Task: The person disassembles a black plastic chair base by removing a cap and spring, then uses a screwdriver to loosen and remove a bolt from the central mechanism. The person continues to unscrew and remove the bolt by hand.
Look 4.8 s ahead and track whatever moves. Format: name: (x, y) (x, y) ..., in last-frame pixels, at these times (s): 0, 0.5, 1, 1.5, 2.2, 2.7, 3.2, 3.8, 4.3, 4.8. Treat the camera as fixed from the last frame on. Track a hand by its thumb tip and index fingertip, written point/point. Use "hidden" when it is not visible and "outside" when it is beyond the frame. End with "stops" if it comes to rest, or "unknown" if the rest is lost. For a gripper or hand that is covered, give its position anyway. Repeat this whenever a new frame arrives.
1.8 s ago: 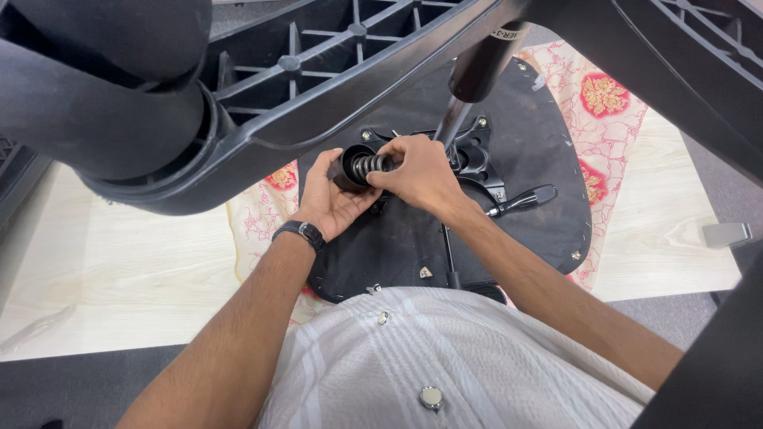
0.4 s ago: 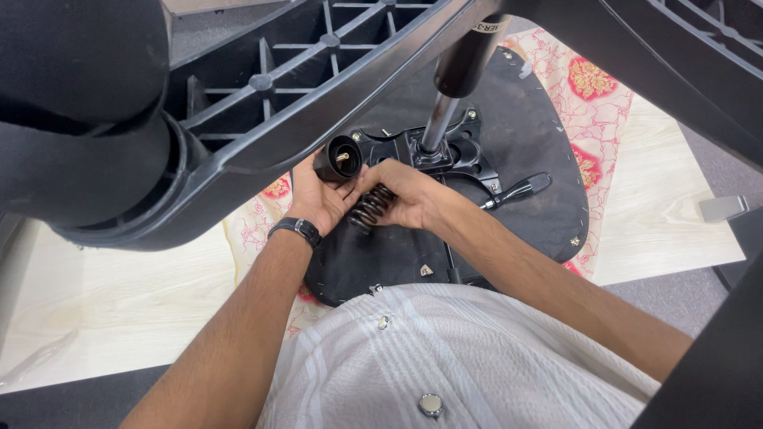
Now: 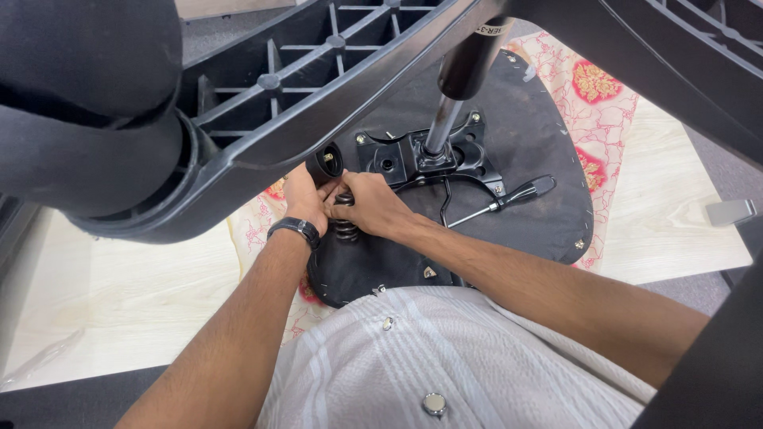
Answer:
large black tension knob: (325, 162) (327, 163) (335, 175) (335, 176) (333, 164) (335, 162) (339, 162) (350, 163) (361, 155) (352, 159)
left hand: (306, 154)/(322, 161) (316, 154)/(326, 158) (319, 162)/(333, 163) (318, 163)/(337, 168) (315, 150)/(341, 156) (314, 150)/(343, 160) (317, 153)/(338, 166) (335, 146)/(353, 158) (343, 140)/(364, 152) (339, 136)/(361, 143)
right hand: (331, 210)/(343, 197) (345, 177)/(356, 171) (335, 166)/(330, 168) (340, 170)/(335, 170) (380, 154)/(382, 168) (370, 174)/(381, 181) (368, 239)/(380, 228) (353, 156)/(370, 169) (364, 152)/(368, 175) (365, 161)/(376, 160)

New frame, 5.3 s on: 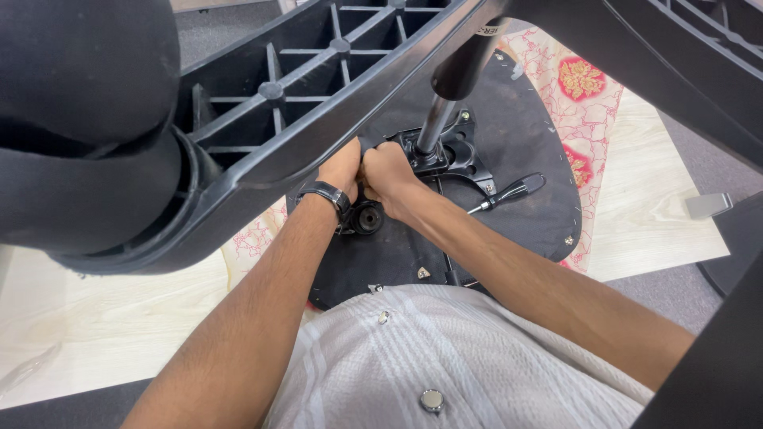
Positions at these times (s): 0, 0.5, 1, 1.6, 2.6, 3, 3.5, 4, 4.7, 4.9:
large black tension knob: (362, 150) (363, 152) (356, 158) (372, 175) (378, 172) (385, 169) (385, 163) (380, 166) (370, 113) (353, 125)
long brass bolt: hidden (380, 135) (363, 155) (377, 174) (395, 169) (402, 168) (391, 170) (383, 170) (385, 142) (378, 154)
left hand: (349, 132)/(358, 136) (367, 169)/(356, 148) (366, 168)/(359, 144) (373, 191)/(375, 167) (380, 189)/(387, 143) (380, 187)/(384, 165) (388, 175)/(386, 142) (377, 175)/(377, 153) (372, 150)/(346, 102) (329, 100)/(371, 115)
right hand: (364, 161)/(364, 168) (393, 115)/(379, 132) (365, 147)/(384, 160) (381, 178)/(388, 191) (340, 14)/(275, 70) (384, 112)/(407, 123) (390, 162)/(392, 173) (384, 172)/(389, 179) (391, 134)/(387, 152) (378, 140)/(372, 156)

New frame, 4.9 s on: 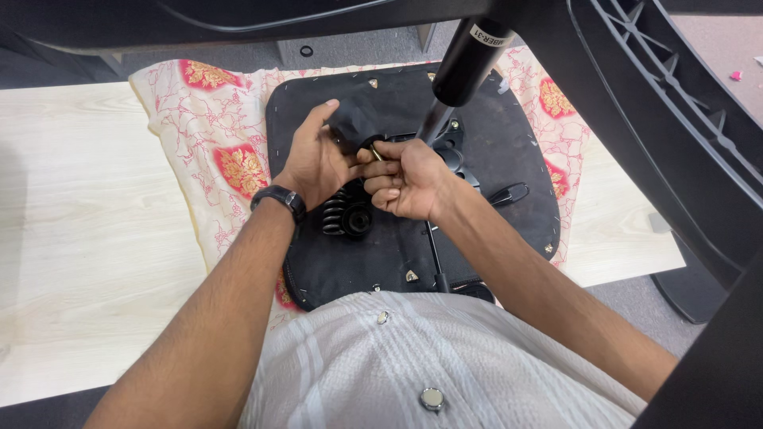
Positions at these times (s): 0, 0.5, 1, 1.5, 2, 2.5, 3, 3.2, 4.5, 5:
large black tension knob: (353, 125) (372, 135) (356, 143) (339, 155) (337, 156) (339, 153) (349, 154) (349, 152) (343, 152) (341, 145)
long brass bolt: (377, 155) (370, 161) (364, 166) (358, 171) (355, 175) (360, 171) (369, 168) (368, 165) (378, 174) (373, 159)
left hand: (333, 99)/(370, 117) (331, 102)/(345, 141) (309, 116)/(336, 143) (294, 117)/(320, 143) (276, 116)/(299, 156) (280, 114)/(303, 149) (336, 127)/(336, 142) (337, 125)/(337, 144) (335, 122)/(336, 144) (328, 116)/(332, 140)
right hand: (377, 142)/(371, 156) (397, 152)/(392, 170) (381, 160)/(375, 181) (357, 168)/(357, 192) (358, 173)/(357, 198) (363, 170)/(363, 193) (371, 161)/(358, 184) (365, 166)/(362, 179) (386, 150)/(377, 173) (383, 162)/(384, 158)

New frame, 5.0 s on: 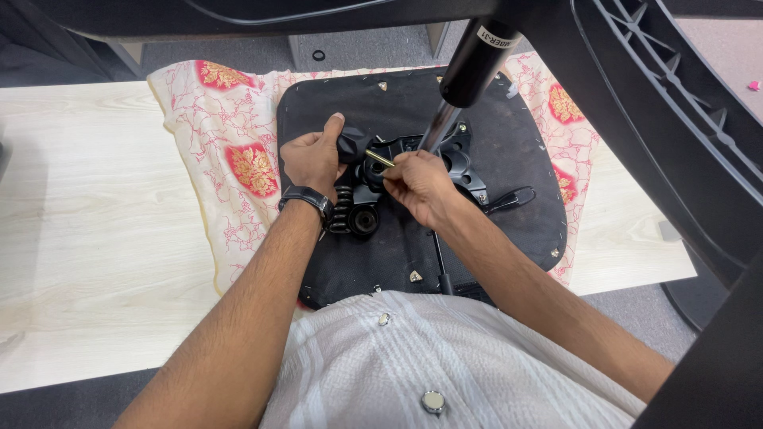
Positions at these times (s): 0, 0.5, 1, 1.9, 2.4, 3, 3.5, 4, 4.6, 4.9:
large black tension knob: (351, 145) (353, 144) (354, 148) (348, 147) (348, 150) (347, 149) (348, 152) (351, 153) (363, 151) (367, 148)
left hand: (338, 116)/(341, 140) (342, 114)/(344, 142) (342, 119)/(344, 145) (334, 116)/(340, 145) (334, 120)/(338, 152) (331, 119)/(333, 158) (331, 122)/(338, 159) (335, 124)/(341, 156) (347, 119)/(351, 150) (351, 115)/(350, 152)
right hand: (391, 162)/(392, 159) (390, 150)/(386, 167) (390, 151)/(388, 172) (387, 160)/(393, 161) (391, 154)/(383, 181) (393, 151)/(389, 171) (388, 168)/(390, 169) (387, 163)/(379, 176) (388, 157)/(386, 173) (397, 153)/(390, 176)

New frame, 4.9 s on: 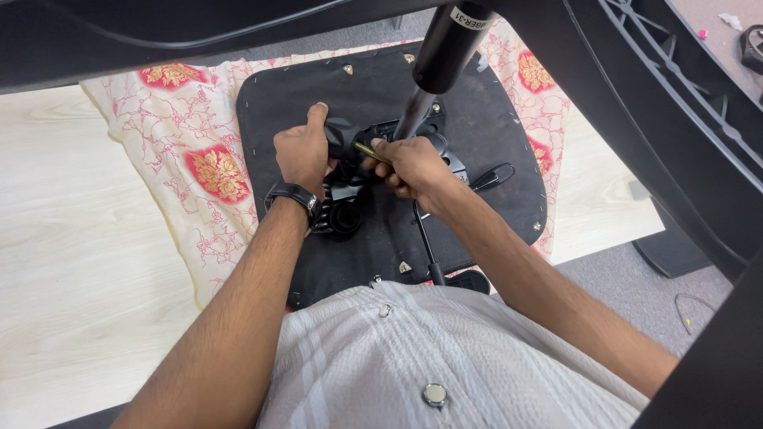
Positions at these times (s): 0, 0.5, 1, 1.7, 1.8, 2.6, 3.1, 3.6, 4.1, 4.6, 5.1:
large black tension knob: (340, 138) (345, 138) (341, 141) (315, 129) (307, 129) (399, 157) (403, 173) (399, 187) (403, 178) (371, 144) (349, 150)
long brass bolt: (371, 153) (374, 152) (377, 168) (376, 155) (380, 149) (432, 140) (432, 156) (426, 165) (431, 161) (387, 132) (397, 145)
left hand: (320, 104)/(322, 144) (327, 102)/(322, 149) (323, 102)/(313, 150) (287, 96)/(297, 134) (277, 97)/(299, 126) (340, 146)/(322, 135) (360, 185)/(345, 143) (354, 185)/(340, 146) (342, 183)/(321, 137) (356, 186)/(338, 128) (358, 177)/(345, 143)
right hand: (372, 141)/(367, 167) (377, 156)/(389, 159) (366, 151)/(362, 178) (381, 163)/(386, 169) (389, 155)/(386, 170) (397, 154)/(409, 170) (400, 170)/(418, 193) (394, 184)/(410, 199) (398, 178)/(408, 185) (362, 164)/(383, 138) (376, 174)/(392, 158)

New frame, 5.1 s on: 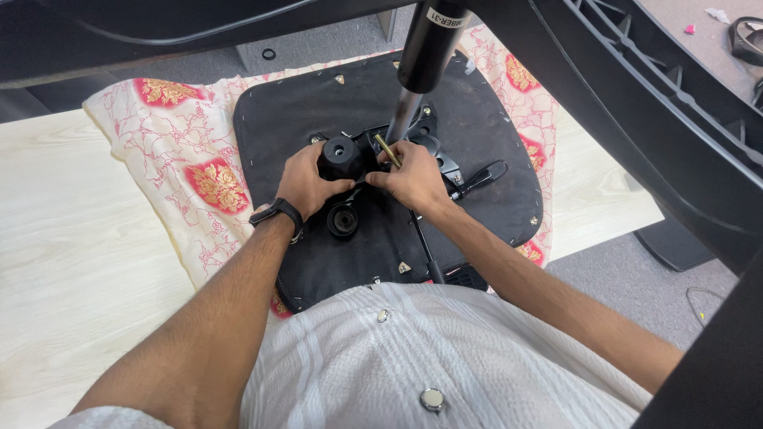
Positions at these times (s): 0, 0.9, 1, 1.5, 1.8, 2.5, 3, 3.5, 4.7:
large black tension knob: (341, 158) (342, 159) (340, 158) (282, 137) (267, 154) stops
long brass bolt: (389, 151) (392, 160) (392, 160) (391, 160) (391, 160) (348, 191) (380, 149) (384, 154) (375, 132)
small black plastic cap: (342, 222) (342, 222) (342, 222) (342, 222) (342, 222) (345, 221) (355, 167) (350, 166) (316, 154)
left hand: (352, 185)/(338, 152) (358, 186)/(332, 141) (357, 181)/(337, 144) (309, 152)/(272, 137) (293, 169)/(246, 147) (306, 157)/(302, 147) (338, 145)/(337, 144) (355, 188)/(340, 159) (339, 165)/(309, 158)
right hand: (369, 181)/(385, 164) (379, 178)/(381, 181) (379, 178)/(381, 182) (380, 178)/(380, 183) (380, 178)/(381, 183) (349, 245)/(348, 192) (366, 157)/(385, 177) (363, 161)/(377, 180) (361, 139)/(380, 135)

